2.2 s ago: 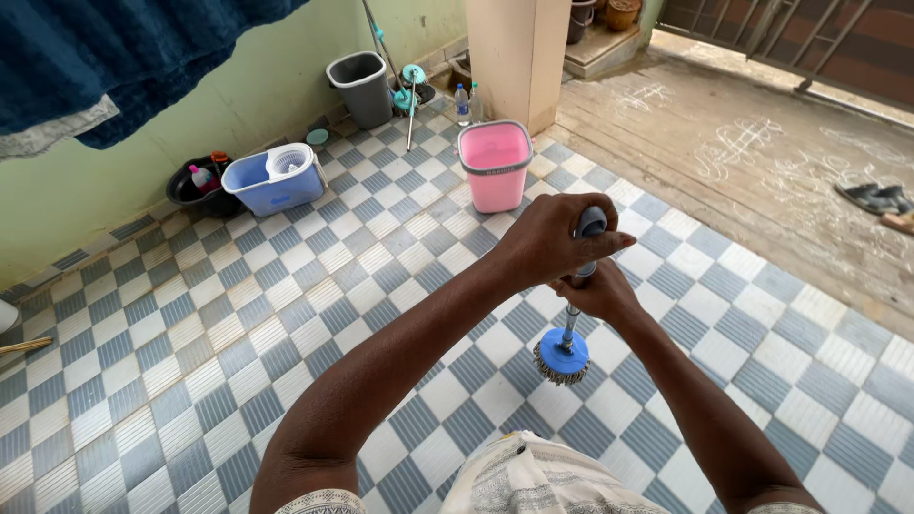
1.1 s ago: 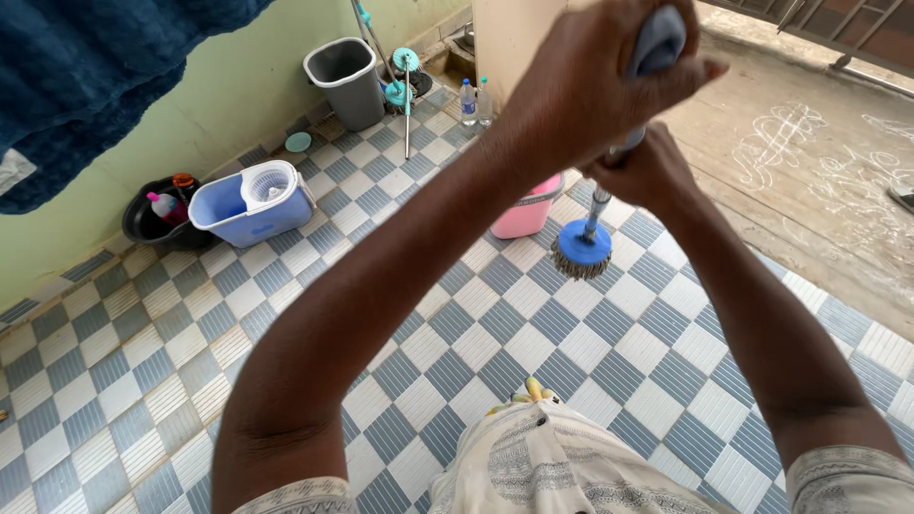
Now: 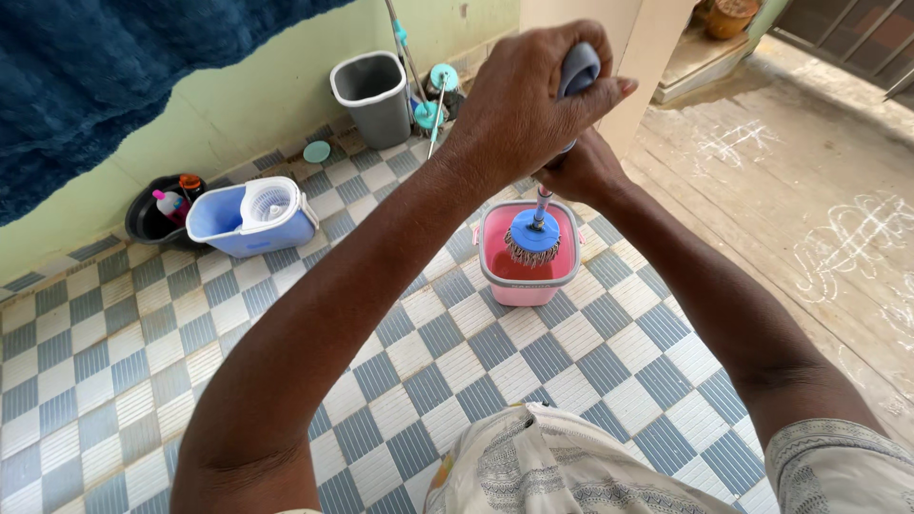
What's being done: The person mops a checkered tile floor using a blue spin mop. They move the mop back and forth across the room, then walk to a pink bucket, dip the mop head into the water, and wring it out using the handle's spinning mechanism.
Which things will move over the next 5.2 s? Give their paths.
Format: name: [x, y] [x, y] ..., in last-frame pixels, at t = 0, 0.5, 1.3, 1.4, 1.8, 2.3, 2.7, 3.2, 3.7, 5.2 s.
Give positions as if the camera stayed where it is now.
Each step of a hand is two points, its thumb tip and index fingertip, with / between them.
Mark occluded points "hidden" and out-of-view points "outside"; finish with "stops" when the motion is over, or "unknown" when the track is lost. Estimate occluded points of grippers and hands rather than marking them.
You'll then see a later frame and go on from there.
blue spin mop with steel handle: [544, 196] [504, 191] [492, 197] [490, 195] [479, 166] [456, 136] [450, 137] [440, 87] [441, 127] [434, 80]
left hand: [631, 88]/[600, 75] [546, 121]/[530, 119] [522, 128]/[510, 135] [521, 123]/[509, 130] [495, 92]/[488, 103] [455, 67]/[447, 78] [445, 88]/[439, 94] [454, 9]/[439, 18] [452, 73]/[440, 61] [439, 12]/outside
right hand: [524, 167]/[531, 144] [490, 179]/[494, 146] [494, 190]/[498, 177] [493, 185]/[497, 175] [471, 167]/[469, 154] [441, 150]/[439, 142] [437, 156]/[433, 151] [431, 99]/[430, 90] [432, 132]/[429, 119] [419, 84]/[416, 75]

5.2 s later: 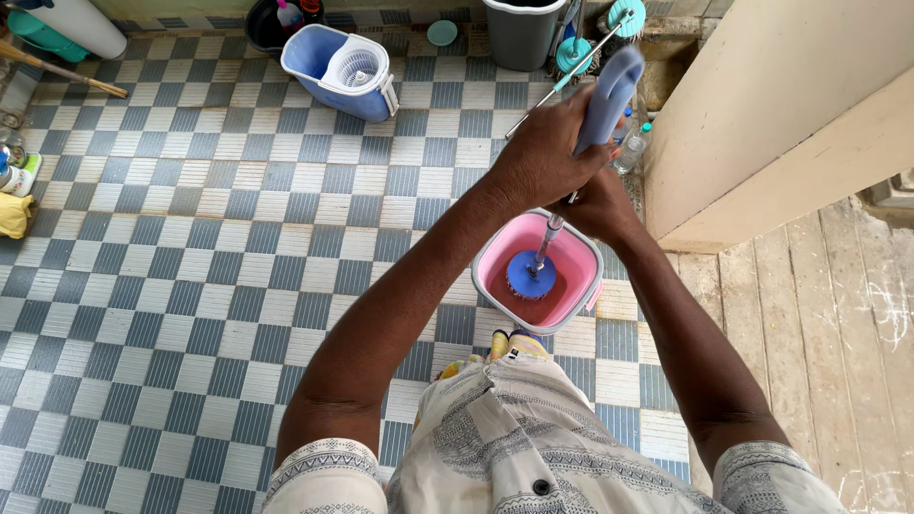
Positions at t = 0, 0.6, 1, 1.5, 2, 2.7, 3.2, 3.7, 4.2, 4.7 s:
blue spin mop with steel handle: [554, 224] [543, 246] [546, 220] [532, 252] [543, 228] [555, 243] [548, 255] [557, 234] [550, 235] [535, 220]
left hand: [615, 150]/[610, 106] [581, 197]/[577, 160] [605, 139]/[593, 81] [564, 198]/[559, 167] [596, 151]/[587, 104] [608, 170]/[597, 116] [579, 204]/[576, 170] [579, 191]/[572, 152] [537, 253]/[531, 214] [547, 236]/[544, 229]
right hand: [540, 201]/[546, 183] [534, 230]/[538, 214] [536, 199]/[539, 182] [521, 238]/[528, 221] [532, 209]/[537, 195] [541, 222]/[549, 202] [537, 239]/[542, 224] [544, 216]/[541, 186] [537, 222]/[549, 208] [529, 231]/[533, 199]

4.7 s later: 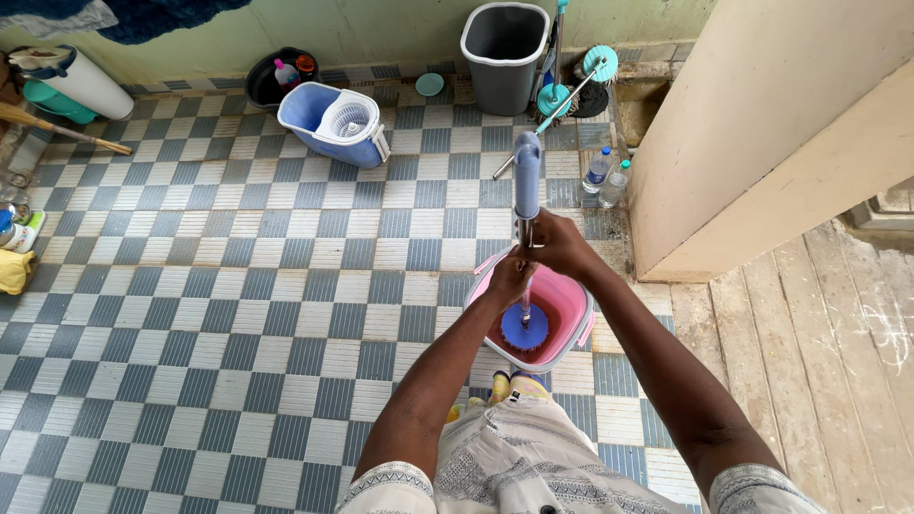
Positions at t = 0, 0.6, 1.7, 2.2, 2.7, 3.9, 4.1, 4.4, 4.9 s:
blue spin mop with steel handle: [526, 246] [527, 252] [538, 246] [517, 245] [502, 249] [453, 245] [445, 245] [419, 247] [423, 283]
left hand: [538, 262]/[535, 256] [543, 257]/[536, 259] [503, 296]/[509, 269] [561, 305]/[562, 304] [546, 293]/[544, 290] [489, 278]/[488, 276] [484, 279]/[482, 279] [465, 279]/[465, 277] [489, 304]/[484, 294]
right hand: [519, 255]/[522, 225] [536, 301]/[545, 274] [526, 270]/[534, 261] [510, 273]/[519, 263] [503, 279]/[511, 260] [512, 298]/[519, 274] [510, 298]/[515, 281] [507, 295]/[506, 285] [499, 306]/[498, 306]

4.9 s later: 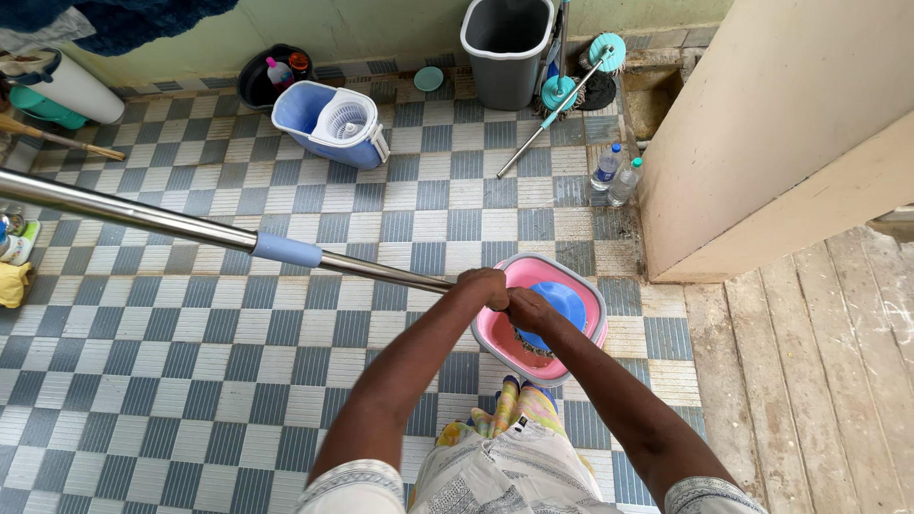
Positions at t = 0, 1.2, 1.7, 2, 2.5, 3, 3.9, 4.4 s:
blue spin mop with steel handle: [428, 283] [424, 309] [422, 316] [423, 315] [422, 306] [427, 304] [430, 304] [423, 306]
left hand: [494, 304]/[490, 294] [493, 321]/[484, 308] [503, 311]/[487, 304] [511, 300]/[490, 302] [519, 291]/[495, 293] [528, 287]/[506, 287] [530, 283]/[512, 286] [523, 283]/[505, 290]
right hand: [505, 306]/[504, 306] [517, 313]/[514, 309] [556, 280]/[557, 268] [602, 297]/[597, 304] [628, 299]/[585, 292] [637, 283]/[599, 261] [636, 271]/[613, 253] [636, 267]/[608, 251]

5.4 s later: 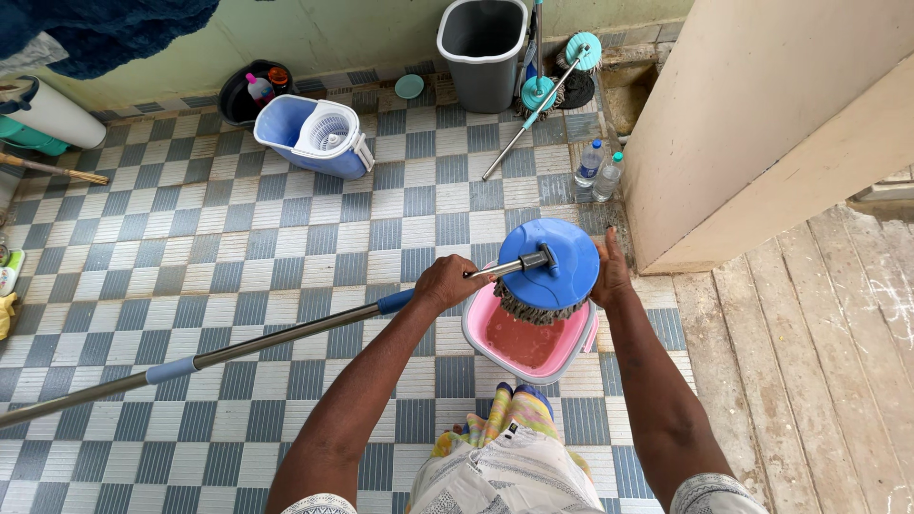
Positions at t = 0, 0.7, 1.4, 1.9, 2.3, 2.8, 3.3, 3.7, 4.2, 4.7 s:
blue spin mop with steel handle: [394, 301] [388, 297] [387, 298] [387, 294] [389, 294] [394, 304] [405, 306] [440, 307] [453, 313] [451, 313]
left hand: [494, 281]/[476, 286] [489, 281]/[473, 283] [487, 283]/[469, 289] [486, 285]/[470, 289] [489, 285]/[472, 289] [492, 279]/[477, 284] [502, 271]/[485, 281] [539, 268]/[523, 279] stops
right hand: [614, 227]/[576, 236] [599, 229]/[567, 237] [587, 241]/[575, 240] [596, 246]/[584, 252] [596, 248]/[585, 254] [619, 248]/[578, 246] [569, 294]/[548, 296] [567, 271]/[535, 268] [598, 255]/[572, 234] [593, 238]/[569, 223]

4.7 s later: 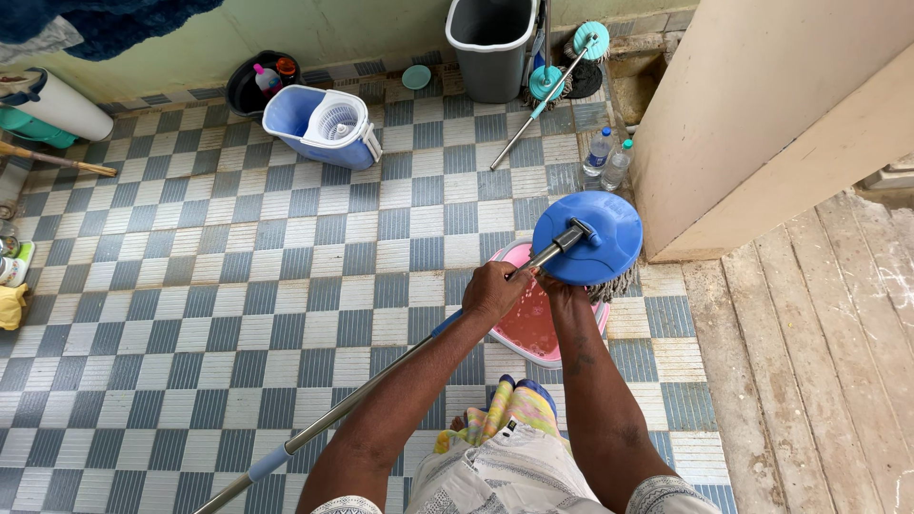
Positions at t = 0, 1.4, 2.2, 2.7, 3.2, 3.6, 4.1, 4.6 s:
blue spin mop with steel handle: [446, 324] [434, 314] [419, 274] [417, 279] [417, 282] [409, 279] [401, 277] [403, 290]
left hand: [530, 272]/[518, 291] [535, 286]/[515, 291] [506, 312]/[496, 297] [501, 314]/[491, 302] [498, 314]/[486, 303] [488, 312]/[479, 301] [493, 313]/[476, 301] [503, 300]/[479, 297]
right hand: [585, 246]/[561, 232] [619, 284]/[597, 289] [624, 245]/[594, 255] [603, 238]/[563, 258] [582, 257]/[572, 257] [580, 253]/[577, 263] [568, 255]/[561, 256] [599, 238]/[567, 246]

